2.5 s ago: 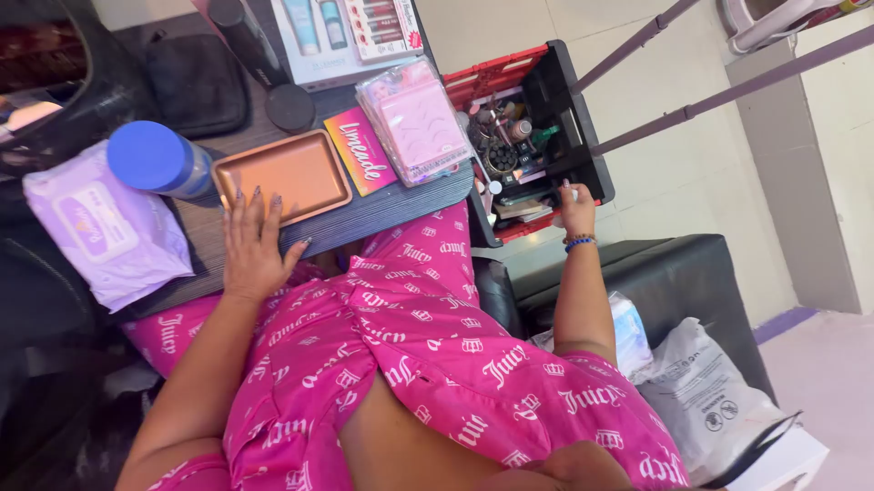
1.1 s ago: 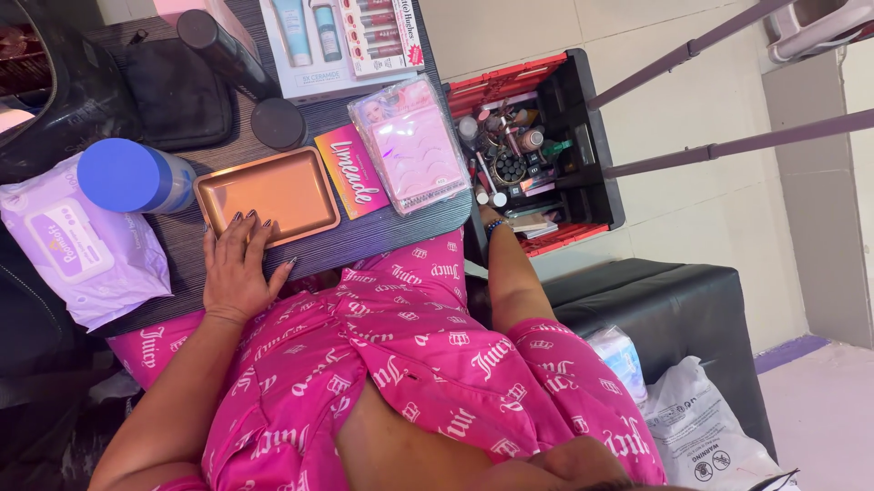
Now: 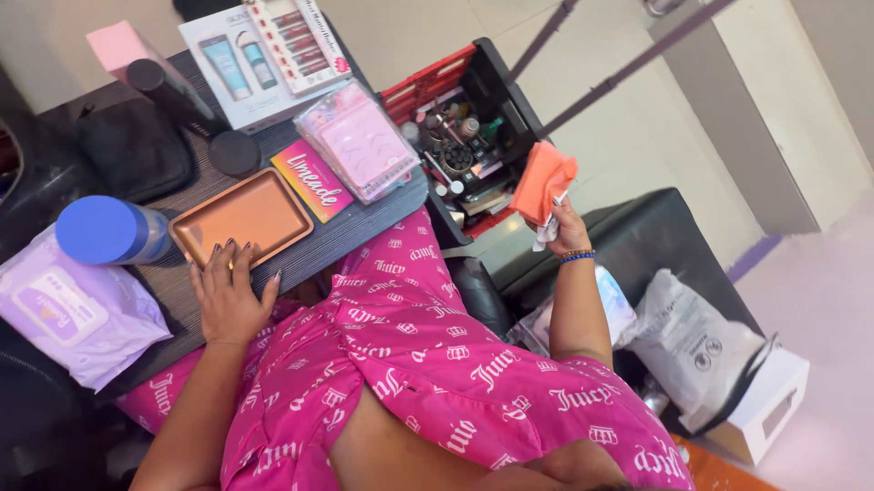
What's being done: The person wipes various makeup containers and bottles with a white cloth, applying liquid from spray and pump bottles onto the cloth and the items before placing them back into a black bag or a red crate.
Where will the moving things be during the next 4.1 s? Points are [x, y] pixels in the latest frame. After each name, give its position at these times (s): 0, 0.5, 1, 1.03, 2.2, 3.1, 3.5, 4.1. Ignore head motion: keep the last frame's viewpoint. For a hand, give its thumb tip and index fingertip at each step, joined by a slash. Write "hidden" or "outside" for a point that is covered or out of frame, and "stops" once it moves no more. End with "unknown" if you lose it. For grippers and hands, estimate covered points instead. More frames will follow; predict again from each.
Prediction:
orange packet: [542, 181] [644, 282] [601, 316] [601, 316] [602, 350] stops
crumpled stained wipe: [546, 230] [643, 326] [625, 358] [624, 358] hidden hidden hidden [471, 163]
left hand: [277, 279]/[248, 248] [277, 275]/[250, 240] [283, 280]/[257, 247] [283, 281]/[256, 248] [274, 284]/[241, 250] [278, 283]/[245, 249] [276, 298]/[245, 266] [251, 307]/[192, 277]
right hand: [554, 205]/[550, 181] [653, 302]/[653, 283] [614, 332]/[618, 339] [613, 333]/[622, 342] [555, 227]/[571, 220] [432, 188]/[450, 150] [446, 201]/[458, 178] [449, 165]/[462, 142]

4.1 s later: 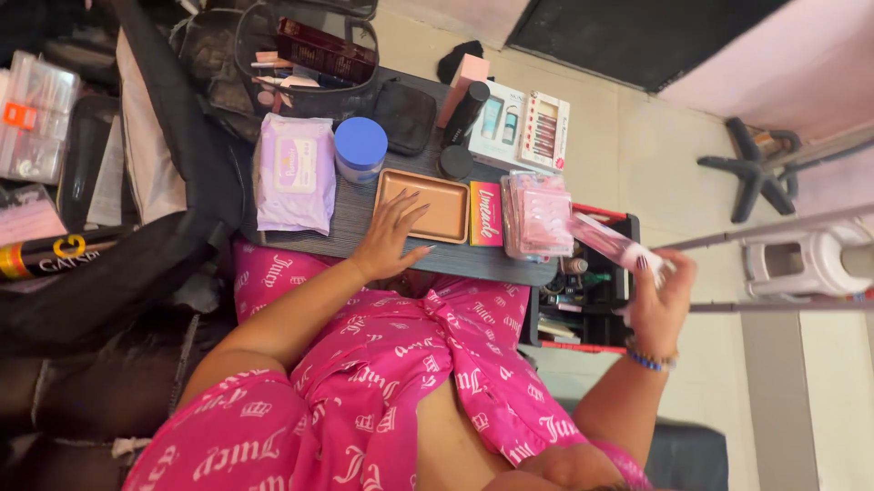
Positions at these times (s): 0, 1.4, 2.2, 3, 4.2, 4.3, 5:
crumpled stained wipe: [657, 270] [490, 269] [633, 393] [641, 477] hidden hidden hidden
pink Nivea bottle with white cap: [610, 241] [385, 196] [364, 218] [346, 192] stops
left hand: [428, 250]/[426, 204] [388, 218]/[381, 181] [386, 229]/[365, 191] [319, 183]/[290, 147] [289, 156]/[276, 137] [283, 154]/[274, 136] [291, 155]/[277, 140]
right hand: [643, 261]/[659, 255] [499, 247]/[502, 227] [629, 382]/[637, 389] [602, 391]/[622, 392] [693, 319]/[729, 315] [659, 274]/[694, 264] [436, 265]/[439, 243]

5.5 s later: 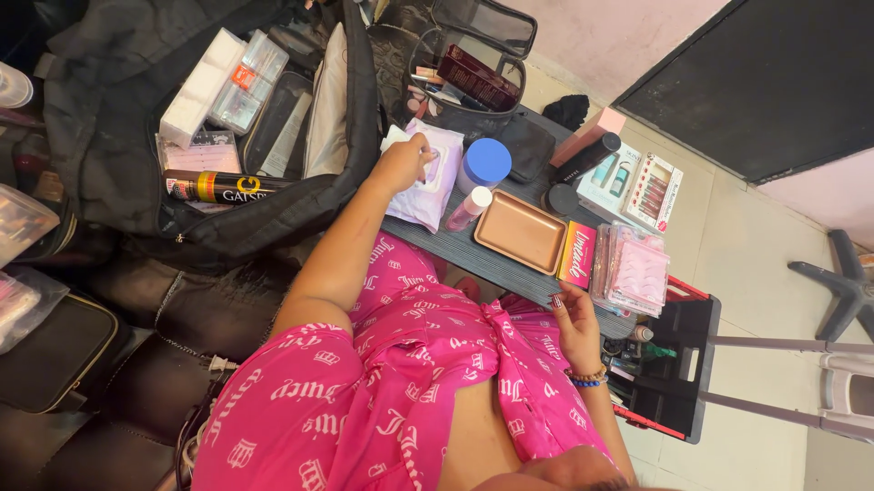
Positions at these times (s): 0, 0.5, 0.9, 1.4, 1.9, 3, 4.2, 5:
pink Nivea bottle with white cap: [468, 209] [468, 209] [468, 209] [468, 209] [468, 209] [468, 209] [528, 308] [567, 348]
white wet wipe: hidden hidden [426, 158] [432, 142] [392, 209] [517, 281] [554, 299] [606, 324]
left hand: [431, 159]/[423, 158] [434, 170]/[425, 161] [428, 153]/[418, 148] [426, 112]/[418, 111] [423, 171]/[410, 162] [526, 265]/[534, 242] [521, 331]/[528, 308] [537, 190]/[539, 167]
right hand: [554, 304]/[560, 284] [552, 307]/[557, 290] [551, 310]/[555, 292] [550, 310]/[552, 293] [547, 309]/[549, 292] [515, 293]/[516, 279] [570, 277]/[550, 301] [618, 321]/[610, 320]

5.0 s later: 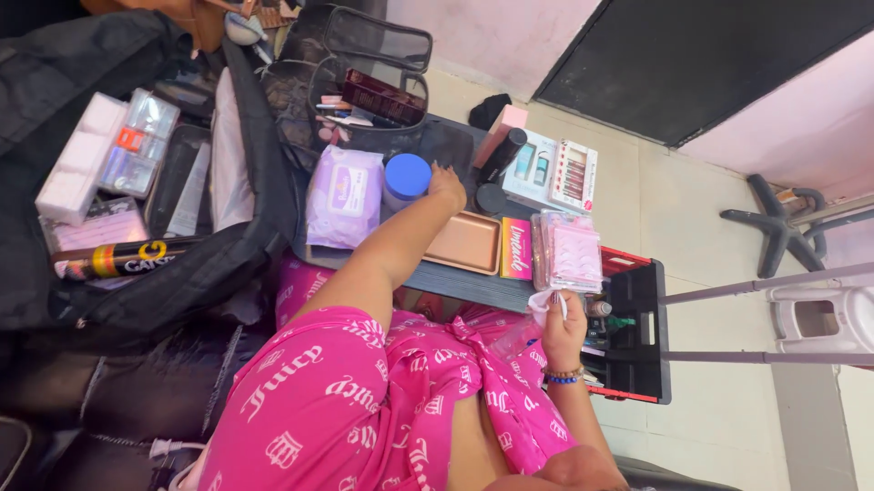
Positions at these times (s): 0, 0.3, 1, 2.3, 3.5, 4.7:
pink Nivea bottle with white cap: [519, 334] [532, 331] [506, 264] [479, 228] [492, 288] [463, 216]
white wet wipe: [545, 303] [553, 304] [534, 226] [524, 217] [547, 237] [473, 220]
small black zip pouch: [447, 150] [442, 139] [433, 138] stops
left hand: [456, 187]/[452, 165] [457, 175]/[450, 155] [516, 290]/[519, 255] [479, 262]/[486, 230] [488, 294]/[510, 300] [444, 210]/[480, 219]
right hand: [554, 297]/[547, 298] [561, 301]/[555, 301] [550, 226]/[541, 216] [574, 213]/[526, 179] [539, 241]/[528, 227] [454, 264]/[462, 218]

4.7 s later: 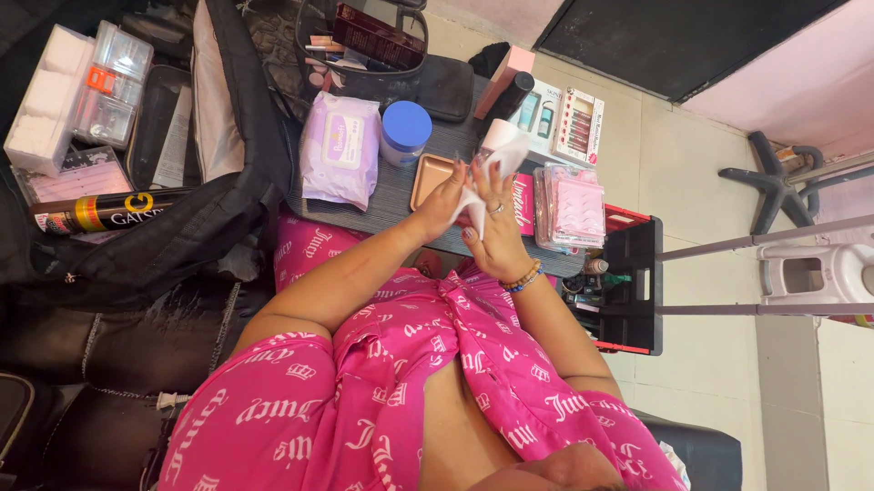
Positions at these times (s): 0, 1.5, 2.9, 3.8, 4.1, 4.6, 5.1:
pink Nivea bottle with white cap: [478, 170] [505, 243] [468, 217] [479, 216] [470, 133] [461, 125] [464, 127]
white wet wipe: [489, 175] [582, 192] [498, 228] [509, 243] [524, 263] [551, 290] [506, 224]
left hand: [457, 166]/[493, 177] [493, 227]/[504, 249] [505, 200]/[502, 181] [504, 221]/[496, 190] [487, 142]/[485, 113] [495, 145]/[487, 106] [492, 216]/[501, 209]
right hand: [467, 220]/[478, 173] [555, 212]/[551, 181] [485, 224]/[473, 220] [500, 234]/[487, 247] [516, 265]/[507, 263] [541, 293]/[536, 277] [596, 286]/[587, 287]

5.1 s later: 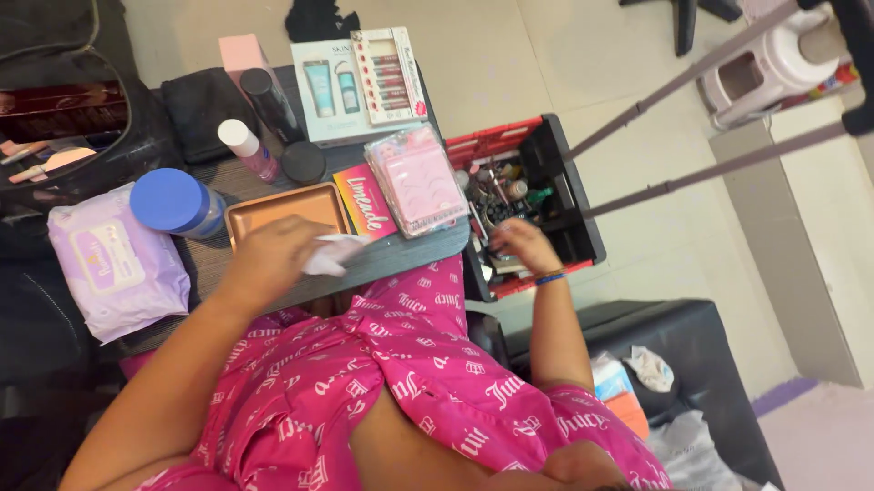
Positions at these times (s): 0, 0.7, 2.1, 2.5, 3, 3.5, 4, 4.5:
white wet wipe: [332, 254] [247, 278] [155, 298] [155, 298] hidden hidden hidden hidden
green spray bottle: [537, 199] [540, 208] [346, 255] [300, 259] [242, 342] [234, 336] [231, 349] [227, 369]
left hand: [317, 248]/[325, 233] [235, 273]/[231, 260] [305, 307]/[274, 232] [300, 305]/[296, 226] [265, 172]/[252, 145] [255, 151]/[255, 134] [255, 146]/[263, 129] [268, 159]/[260, 135]
right hand: [502, 230]/[496, 233] [538, 220]/[543, 205] [371, 173]/[378, 139] [242, 257]/[216, 194] [233, 345]/[203, 322] [226, 349]/[209, 320] [218, 369]/[214, 338] [218, 375]/[189, 357]

